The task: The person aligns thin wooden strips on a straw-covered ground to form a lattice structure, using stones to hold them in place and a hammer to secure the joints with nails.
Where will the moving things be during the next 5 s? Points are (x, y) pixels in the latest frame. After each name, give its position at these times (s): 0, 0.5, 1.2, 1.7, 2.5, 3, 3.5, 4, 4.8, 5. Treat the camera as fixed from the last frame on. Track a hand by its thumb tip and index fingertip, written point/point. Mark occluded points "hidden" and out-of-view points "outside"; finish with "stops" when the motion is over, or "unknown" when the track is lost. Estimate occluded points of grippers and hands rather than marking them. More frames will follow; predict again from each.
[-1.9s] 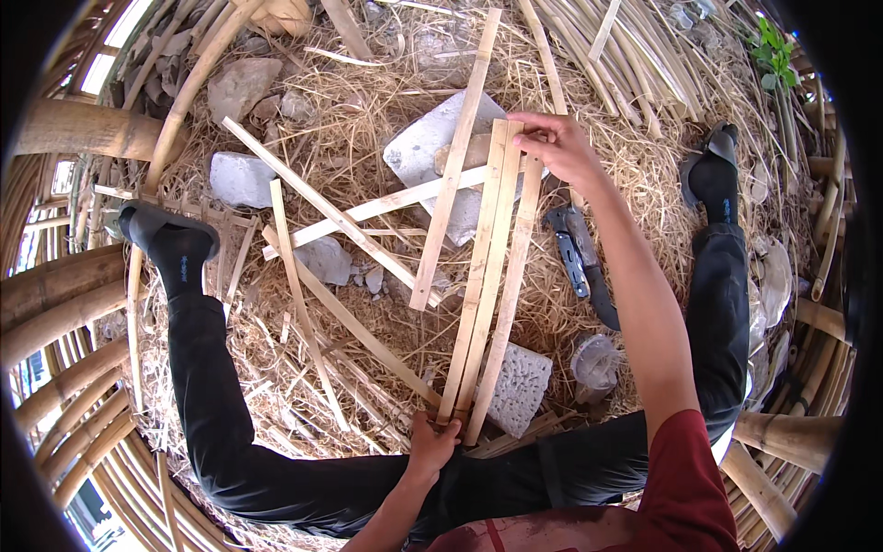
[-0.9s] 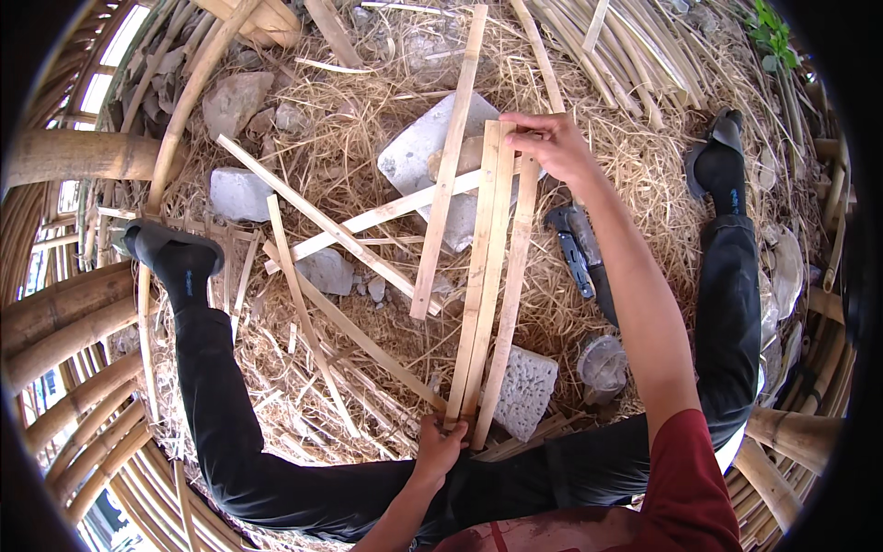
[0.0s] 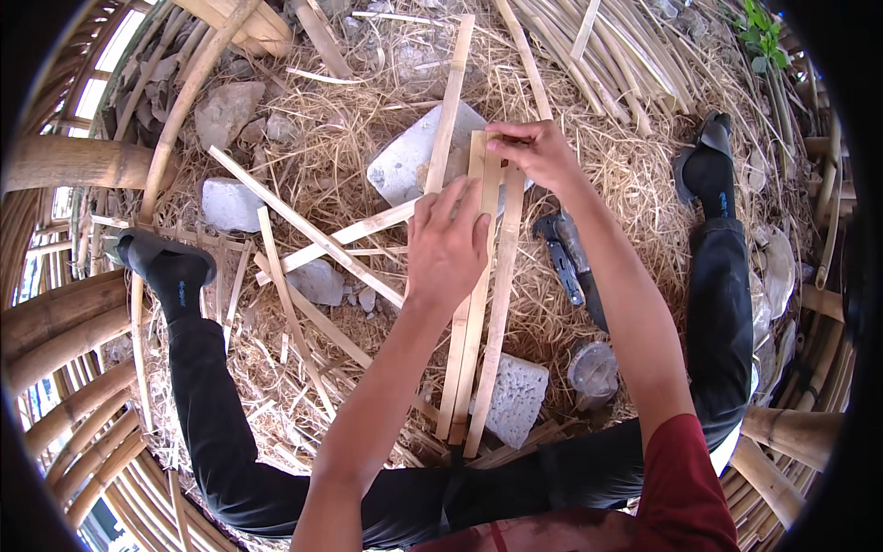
machete with black handle: (579, 262) (579, 262) (579, 262) (579, 262) (582, 259) (583, 261) (593, 259) (605, 197) (600, 213) (600, 209)
left hand: (485, 214)/(476, 188) (485, 216)/(484, 184) (486, 215)/(486, 183) (491, 199)/(484, 164) (487, 194)/(489, 187) (488, 194)/(486, 189) (495, 210)/(486, 190) (497, 215)/(488, 190) stops
right hand: (489, 147)/(489, 131) (490, 150)/(492, 134) (488, 147)/(490, 132) (600, 255)/(602, 245) (598, 296)/(608, 281) (591, 306)/(603, 283) (601, 296)/(617, 281) (671, 280)/(681, 280) (672, 265)/(667, 285) (670, 256)/(677, 283)

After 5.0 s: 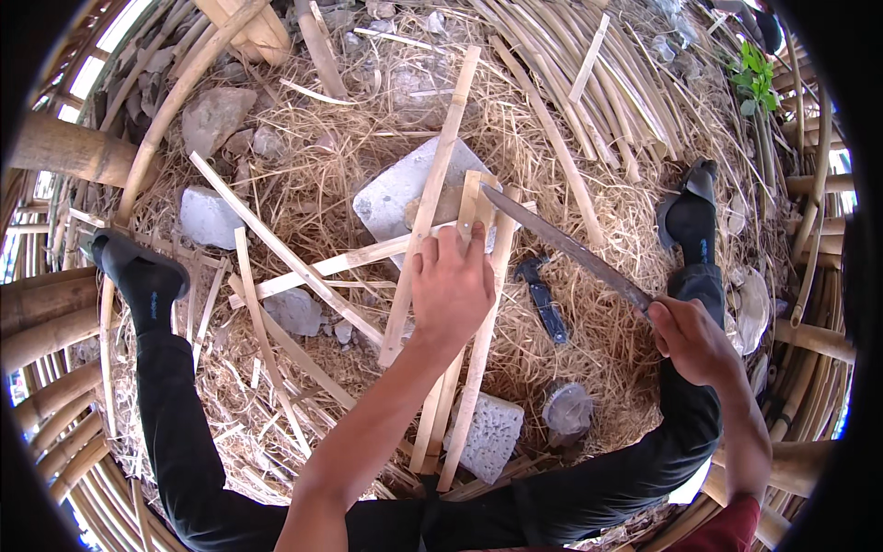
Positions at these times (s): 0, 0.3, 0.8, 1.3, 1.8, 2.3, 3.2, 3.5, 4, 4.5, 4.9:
machete with black handle: (586, 258) (589, 256) (590, 251) (579, 259) (577, 256) (576, 254) (590, 250) (625, 231) (589, 255) (592, 268) (592, 268)
left hand: (481, 260)/(472, 227) (468, 292)/(440, 274) (473, 246)/(466, 267) (473, 245)/(463, 264) (472, 248)/(458, 268) (471, 248)/(457, 267) (478, 245)/(467, 263) (476, 248)/(468, 271) (478, 306)/(446, 286) (444, 424)/(430, 405) (455, 393)/(438, 382)
right hand: (651, 306)/(656, 330) (658, 303)/(661, 322) (661, 294)/(667, 306) (659, 293)/(663, 300) (656, 288)/(658, 285) (663, 285)/(662, 277) (663, 286)/(676, 286) (686, 288)/(686, 296) (600, 321)/(615, 303) (458, 344)/(451, 335) (455, 347)/(454, 341)

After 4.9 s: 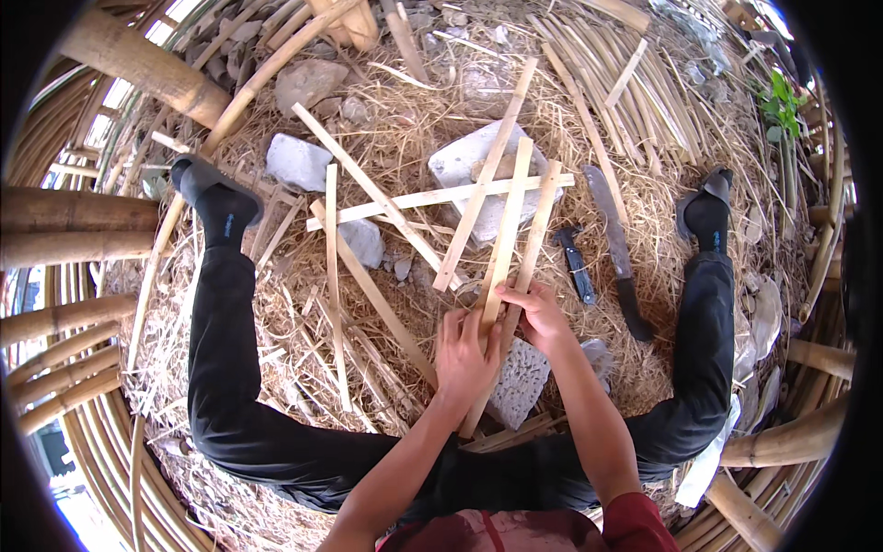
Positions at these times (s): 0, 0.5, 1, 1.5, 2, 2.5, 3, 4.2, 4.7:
wide loose bamboo strip: (497, 276) (385, 307) (414, 265) (492, 269) (492, 277) (495, 280) (519, 256) (505, 277) (503, 269)
bamboo strip lattice frame: (469, 218) (480, 212) (565, 242) (597, 274) (594, 264) stops
narrow loose bamboo strip: (334, 290) (334, 290) (371, 282) (396, 297) stops
left hand: (496, 328)/(483, 315) (395, 320)/(398, 323) (430, 297)/(437, 297) (487, 294)/(485, 301) (488, 304)/(484, 307) (474, 308)/(460, 304) (473, 380)/(467, 382) (478, 268)/(478, 272) (481, 231)/(486, 242)
right hand: (500, 287)/(498, 286) (540, 252)/(525, 267) (624, 294)/(601, 305) (612, 335)/(597, 336) (514, 274)/(523, 250) (499, 268)/(502, 255) (526, 206)/(524, 201) (507, 278)/(514, 231) (493, 276)/(508, 231)

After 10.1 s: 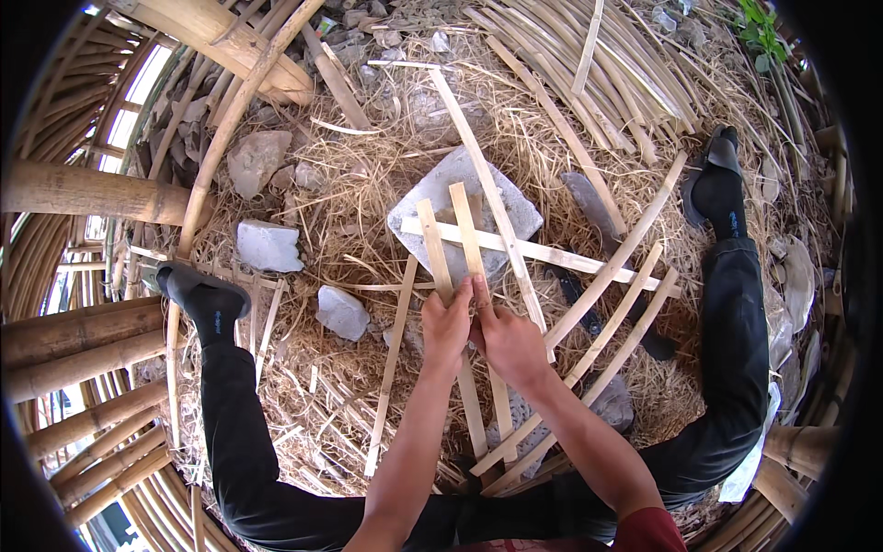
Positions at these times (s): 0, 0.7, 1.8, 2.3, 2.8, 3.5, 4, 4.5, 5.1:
wide loose bamboo strip: (488, 324) (486, 326) (492, 356) (498, 351) (504, 351) (505, 350) (502, 343) (498, 340) (489, 342)
left hand: (465, 279)/(474, 289) (463, 281)/(466, 291) (455, 412)/(447, 409) (488, 452)/(486, 446) (481, 453)/(501, 455) (471, 449)/(501, 453) (462, 286)/(441, 266) (471, 258)/(455, 225) (468, 255)/(454, 226)
right hand: (478, 331)/(482, 280) (476, 329)/(479, 279) (469, 315)/(479, 270) (475, 307)/(482, 261) (475, 307)/(482, 262) (473, 300)/(483, 259) (482, 311)/(486, 266) (477, 319)/(482, 270) (470, 319)/(480, 270)

